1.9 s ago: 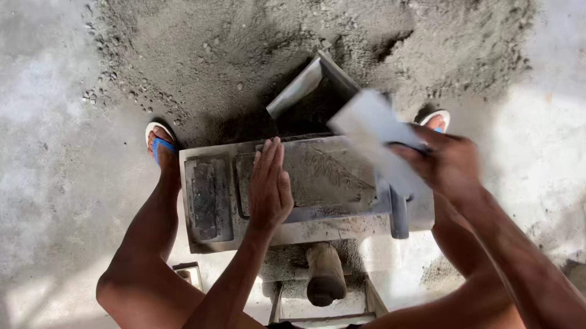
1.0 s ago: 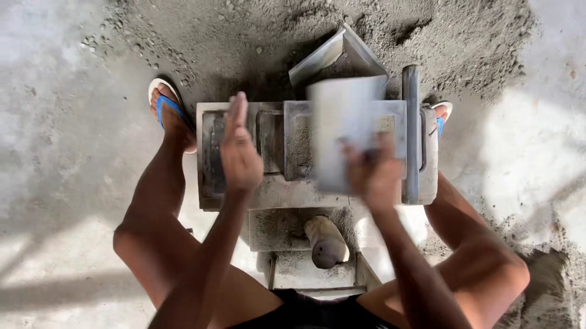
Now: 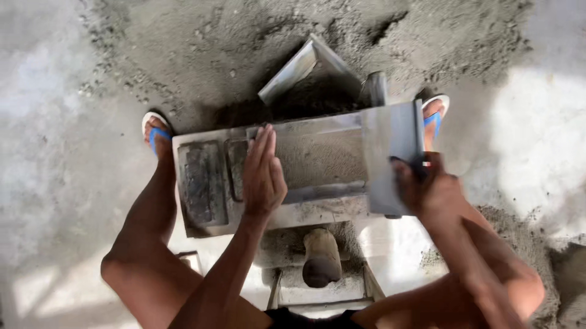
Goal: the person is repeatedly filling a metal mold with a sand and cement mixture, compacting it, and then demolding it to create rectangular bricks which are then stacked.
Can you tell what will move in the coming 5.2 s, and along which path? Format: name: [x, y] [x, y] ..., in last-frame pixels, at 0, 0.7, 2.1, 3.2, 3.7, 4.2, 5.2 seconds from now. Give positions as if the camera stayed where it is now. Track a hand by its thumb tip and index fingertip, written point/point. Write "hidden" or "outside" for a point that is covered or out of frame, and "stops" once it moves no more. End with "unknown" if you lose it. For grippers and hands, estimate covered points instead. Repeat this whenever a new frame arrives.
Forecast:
flat rectangular trowel: [394, 157] outside hidden [538, 300] stops
dark metal press lid: [202, 184] hidden [200, 186] [323, 152] [320, 155] [315, 162] [315, 162]
steel pipe: [377, 91] [377, 91] [377, 91] [385, 138] [392, 190] [340, 198] [335, 200]
left hand: [275, 158]/[275, 131] outside [211, 166]/[183, 175] [339, 169]/[327, 143] [345, 169]/[333, 130] [312, 184]/[290, 131] [309, 184]/[293, 134]
right hand: [398, 168]/[423, 164] outside [252, 184]/[246, 167] [413, 156]/[406, 158] [416, 187]/[421, 167] [317, 187]/[322, 180] [318, 181]/[321, 186]

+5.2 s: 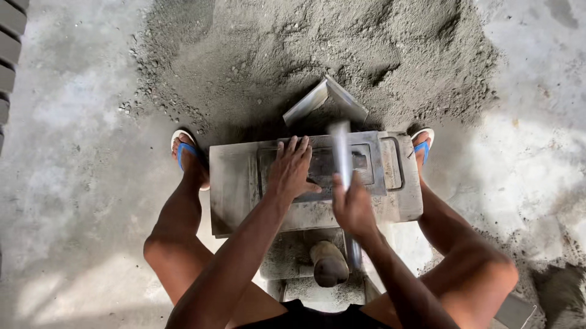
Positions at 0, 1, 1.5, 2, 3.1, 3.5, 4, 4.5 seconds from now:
rectangular metal brick mold with handles: [322, 169] [322, 169] [322, 169] [322, 169] [333, 210] [323, 156] [344, 278] [335, 266]
dark metal press lid: [325, 166] [325, 166] [325, 166] [325, 166] [333, 211] [322, 154] [343, 288] outside
steel pipe: [347, 194] [348, 193] [345, 199] [383, 202] [400, 172] stops
left hand: [321, 190]/[310, 148] [322, 191]/[311, 150] [321, 191]/[310, 150] [318, 166]/[295, 134] [262, 190]/[266, 202] [269, 112]/[267, 124] [276, 247]/[279, 259] [279, 244]/[279, 257]
right hand: [335, 176]/[336, 184] [338, 165]/[335, 190] [332, 178]/[333, 202] [383, 183]/[369, 194] [384, 168]/[384, 171] [389, 143]/[385, 147] [414, 249]/[409, 265] [396, 246]/[386, 254]

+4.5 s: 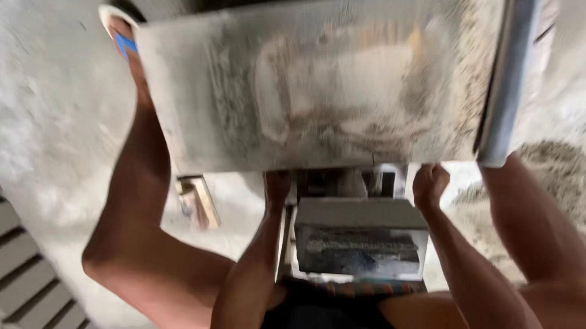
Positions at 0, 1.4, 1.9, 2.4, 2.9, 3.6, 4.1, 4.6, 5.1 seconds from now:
rectangular metal brick mold with handles: [353, 186] [343, 173] stops
dark metal press lid: [359, 251] [263, 178] [181, 104] [178, 100] stops
gray cement brick: [360, 217] [360, 217] [360, 217] [360, 217] [354, 220] [209, 128] hidden hidden hidden
left hand: [281, 158]/[282, 173] [282, 186]/[255, 160] [166, 76]/[124, 67] [178, 84]/[180, 74] [270, 200]/[303, 199] outside unknown
right hand: [441, 163]/[424, 172] [292, 204]/[276, 169] [237, 161]/[208, 139] [254, 85]/[234, 46] [452, 194]/[420, 179] outside unknown

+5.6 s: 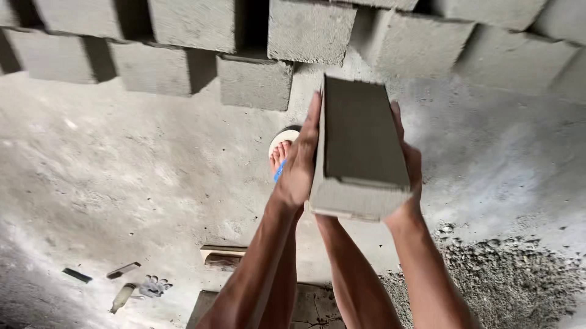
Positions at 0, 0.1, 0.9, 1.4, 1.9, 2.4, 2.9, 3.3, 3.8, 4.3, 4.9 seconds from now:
gray cement brick: [361, 146] [355, 119] [355, 90] [355, 96] [355, 96] hidden hidden hidden hidden hidden hidden
black riveted base plate: [346, 216] [344, 182] [348, 130] [348, 135] outside hidden outside outside outside outside outside
left hand: [310, 134]/[314, 97] [313, 105]/[314, 77] [321, 68]/[330, 58] [307, 103]/[308, 85] outside outside outside outside outside outside outside
right hand: [398, 118]/[370, 132] [393, 104]/[368, 116] [392, 84]/[373, 82] [371, 130]/[355, 119] unknown

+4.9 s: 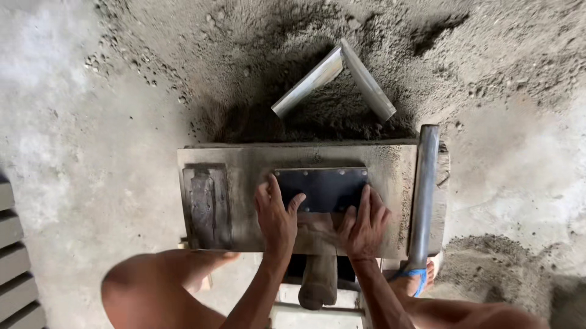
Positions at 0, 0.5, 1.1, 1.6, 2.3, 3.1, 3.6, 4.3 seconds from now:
rectangular metal brick mold with handles: [319, 272] [319, 272] [319, 272] [329, 261] [319, 229] [328, 204] stops
metal scoop plate: [308, 82] [308, 82] [308, 82] [308, 82] [308, 82] [308, 82] [262, 16] outside
metal scoop plate: [368, 80] [368, 80] [368, 80] [368, 80] [368, 80] [368, 80] [368, 5] outside
left hand: [303, 193]/[271, 176] [298, 194]/[266, 181] [268, 264]/[266, 259] [273, 244]/[275, 241] [223, 205]/[237, 201] [248, 117]/[243, 112] [255, 19]/[254, 27] outside
right hand: [354, 207]/[366, 185] [382, 230]/[385, 226] [385, 288]/[386, 270] [384, 250]/[382, 255] [424, 212]/[406, 217] [429, 147]/[432, 154] [384, 2]/[388, 0] outside

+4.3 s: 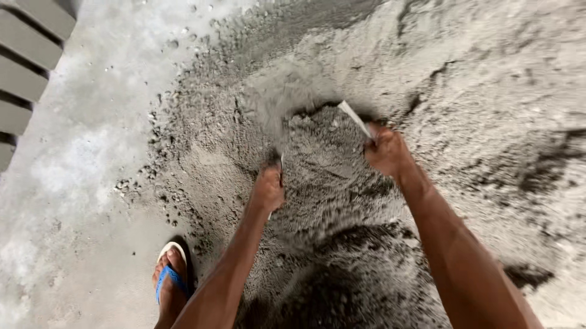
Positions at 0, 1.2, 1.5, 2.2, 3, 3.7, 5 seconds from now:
metal scoop plate: [277, 183] [320, 293] outside outside outside [329, 324] outside
metal scoop plate: [360, 124] [436, 315] outside outside outside outside outside
left hand: [285, 181]/[286, 182] [314, 309]/[317, 301] outside outside outside [320, 312]/[322, 284] outside
right hand: [361, 146]/[359, 145] [431, 328]/[420, 326] outside outside outside outside outside

